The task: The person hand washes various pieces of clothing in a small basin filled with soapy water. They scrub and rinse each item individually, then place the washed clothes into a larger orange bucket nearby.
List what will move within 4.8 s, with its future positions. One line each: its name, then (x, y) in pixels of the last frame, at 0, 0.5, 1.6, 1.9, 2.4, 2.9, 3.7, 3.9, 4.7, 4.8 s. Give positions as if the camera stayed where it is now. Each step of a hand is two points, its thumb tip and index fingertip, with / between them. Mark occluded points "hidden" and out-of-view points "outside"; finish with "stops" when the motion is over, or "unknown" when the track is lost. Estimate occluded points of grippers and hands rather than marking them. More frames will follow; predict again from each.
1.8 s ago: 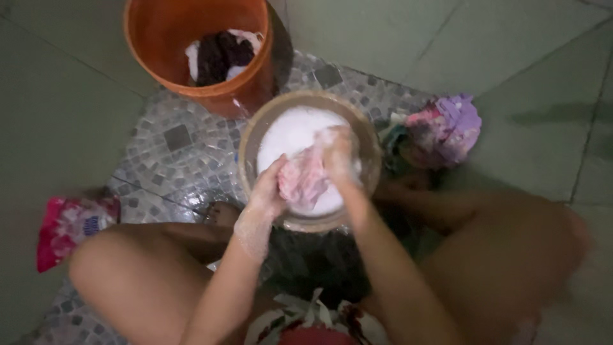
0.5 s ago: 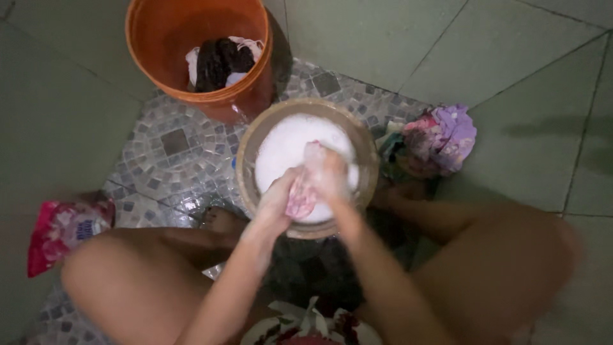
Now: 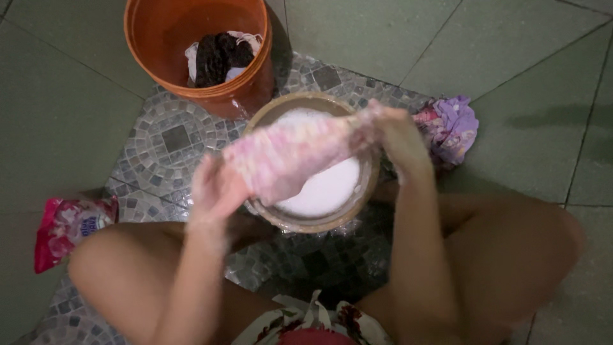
pink floral garment: (292, 153) (288, 160) (297, 170) (303, 180) (312, 180) (298, 181) (283, 146) (298, 161) (319, 142) (320, 137)
left hand: (221, 156)/(253, 144) (254, 143)/(269, 140) (231, 153)/(263, 148) (292, 158)/(303, 161) (294, 152)/(310, 153) (290, 145)/(302, 147) (244, 116)/(274, 118) (292, 139)/(311, 140) (292, 133)/(310, 138) (289, 138)/(305, 135)
right hand: (370, 111)/(358, 132) (313, 167)/(321, 150) (330, 130)/(333, 136) (311, 186)/(317, 163) (272, 163)/(282, 164) (288, 148)/(298, 136) (291, 159)/(299, 139) (271, 156)/(280, 143) (365, 119)/(358, 125) (376, 116)/(375, 126)

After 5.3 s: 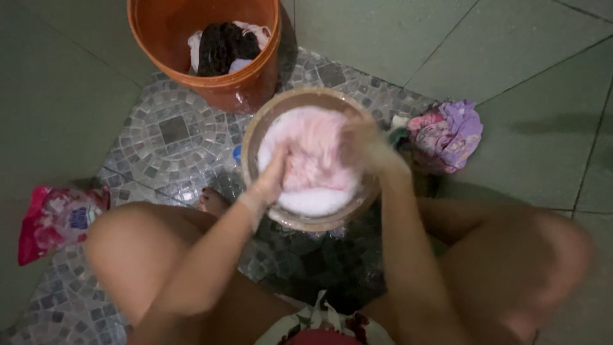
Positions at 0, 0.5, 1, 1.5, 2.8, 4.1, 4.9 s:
pink floral garment: (314, 158) (299, 162) (301, 164) (313, 150) (303, 177) (288, 168) (326, 135)
left hand: (278, 128)/(299, 135) (268, 129)/(291, 127) (299, 145)/(309, 145) (302, 149)/(311, 150) (292, 154)/(301, 155) (293, 147)/(302, 149) (317, 112)/(318, 109)
right hand: (342, 151)/(345, 123) (272, 170)/(287, 143) (280, 170)/(284, 161) (370, 134)/(371, 120) (314, 137)/(307, 134) (275, 158)/(285, 145) (340, 105)/(335, 100)

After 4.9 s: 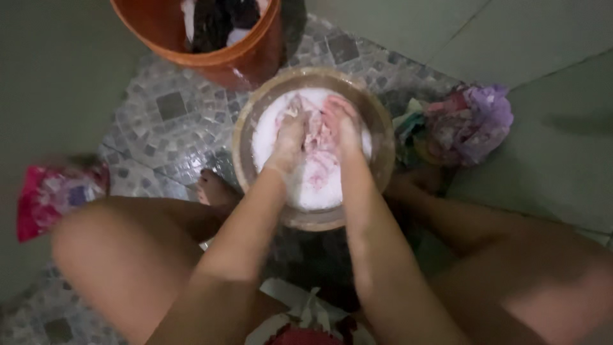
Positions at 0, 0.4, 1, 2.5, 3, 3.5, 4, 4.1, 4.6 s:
pink floral garment: (318, 136) (311, 173) (293, 156) (286, 165) (286, 156) (266, 135) (163, 29) (182, 77) (182, 77)
left hand: (307, 113)/(308, 109) (303, 159)/(302, 156) (300, 154)/(303, 155) (312, 168)/(322, 146) (306, 147)/(306, 144) (292, 136)/(264, 102) (298, 189)/(291, 161) (297, 203)/(285, 180) (287, 186)/(278, 173)
right hand: (333, 104)/(328, 98) (333, 134)/(313, 143) (273, 154)/(277, 150) (270, 114)/(282, 117) (275, 91)/(269, 99) (263, 72)/(270, 102) outside (261, 47)/(270, 50) (309, 190)/(314, 182)

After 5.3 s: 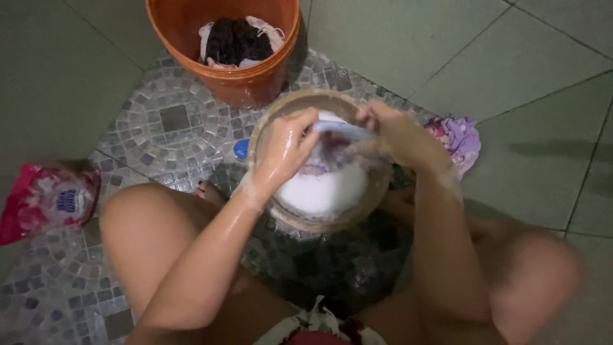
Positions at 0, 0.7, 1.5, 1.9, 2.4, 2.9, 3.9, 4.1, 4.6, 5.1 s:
lavender-blue cartoon-print garment: (330, 146) (319, 98) (298, 122) (282, 132) (300, 165) (302, 161) (301, 160) (313, 174) (313, 155) (311, 149)
left hand: (318, 127)/(316, 121) (329, 146)/(333, 141) (330, 122)/(341, 84) (299, 96)/(314, 94) (305, 137)/(320, 140) (303, 130)/(322, 134) (298, 144)/(318, 144) (298, 158)/(315, 159) (292, 145)/(304, 149) (301, 139)/(315, 137)
right hand: (355, 151)/(361, 132) (330, 116)/(331, 62) (327, 154)/(351, 117) (326, 144)/(335, 124) (311, 122)/(312, 126) (336, 122)/(343, 121) (292, 152)/(296, 161) (327, 123)/(331, 137) (329, 176)/(336, 137) (294, 142)/(294, 143)

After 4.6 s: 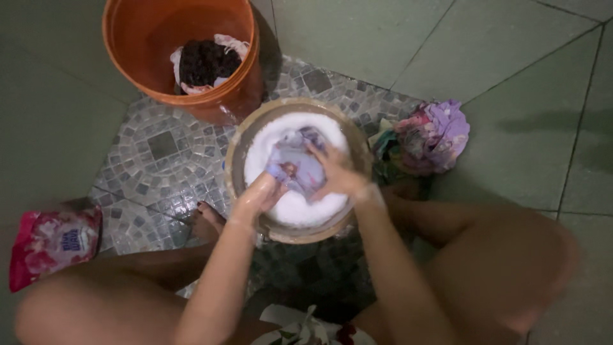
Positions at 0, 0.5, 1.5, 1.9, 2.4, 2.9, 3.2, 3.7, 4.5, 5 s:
lavender-blue cartoon-print garment: (297, 165) (286, 163) (272, 166) (280, 161) (297, 176) (306, 161) (272, 160) (283, 167) (278, 161) (275, 173)
left hand: (274, 158)/(288, 160) (275, 155)/(291, 150) (207, 154)/(234, 147) (269, 154)/(286, 148) (286, 154)/(305, 161) (287, 145)/(297, 142) (231, 145)/(258, 134) (277, 145)/(295, 143) (228, 151)/(245, 141) (240, 156)/(255, 151)
right hand: (315, 185)/(317, 144) (266, 160)/(266, 160) (294, 183)/(303, 149) (266, 167)/(274, 153) (305, 140)/(304, 140) (314, 179)/(320, 140) (288, 176)/(295, 152) (272, 156)/(277, 162) (343, 131)/(338, 132) (305, 180)/(303, 167)

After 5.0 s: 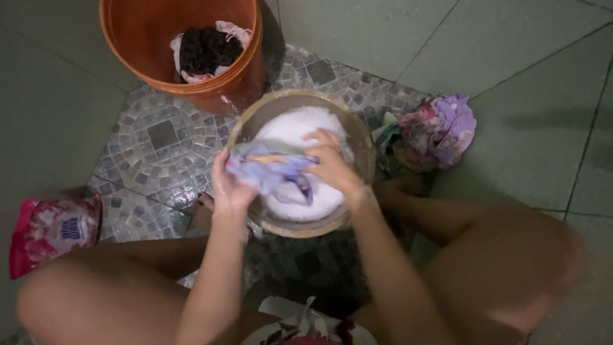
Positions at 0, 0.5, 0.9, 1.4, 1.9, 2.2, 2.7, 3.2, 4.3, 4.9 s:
lavender-blue cartoon-print garment: (273, 168) (299, 176) (296, 168) (261, 153) (265, 166) (281, 168) (290, 161) (295, 169) (281, 171) (288, 161)
left hand: (236, 151)/(252, 145) (286, 146)/(299, 145) (269, 148)/(291, 152) (222, 150)/(240, 135) (253, 142)/(274, 134) (277, 145)/(288, 142) (248, 169)/(262, 165) (262, 150)/(275, 150) (242, 152)/(263, 150) (252, 141)/(272, 132)
right hand: (303, 174)/(301, 161) (287, 143)/(291, 143) (326, 134)/(323, 127) (281, 192)/(281, 153) (220, 202)/(216, 186) (263, 153)/(268, 158) (352, 109)/(354, 111) (302, 192)/(303, 148) (314, 125)/(319, 129) (249, 180)/(256, 169)

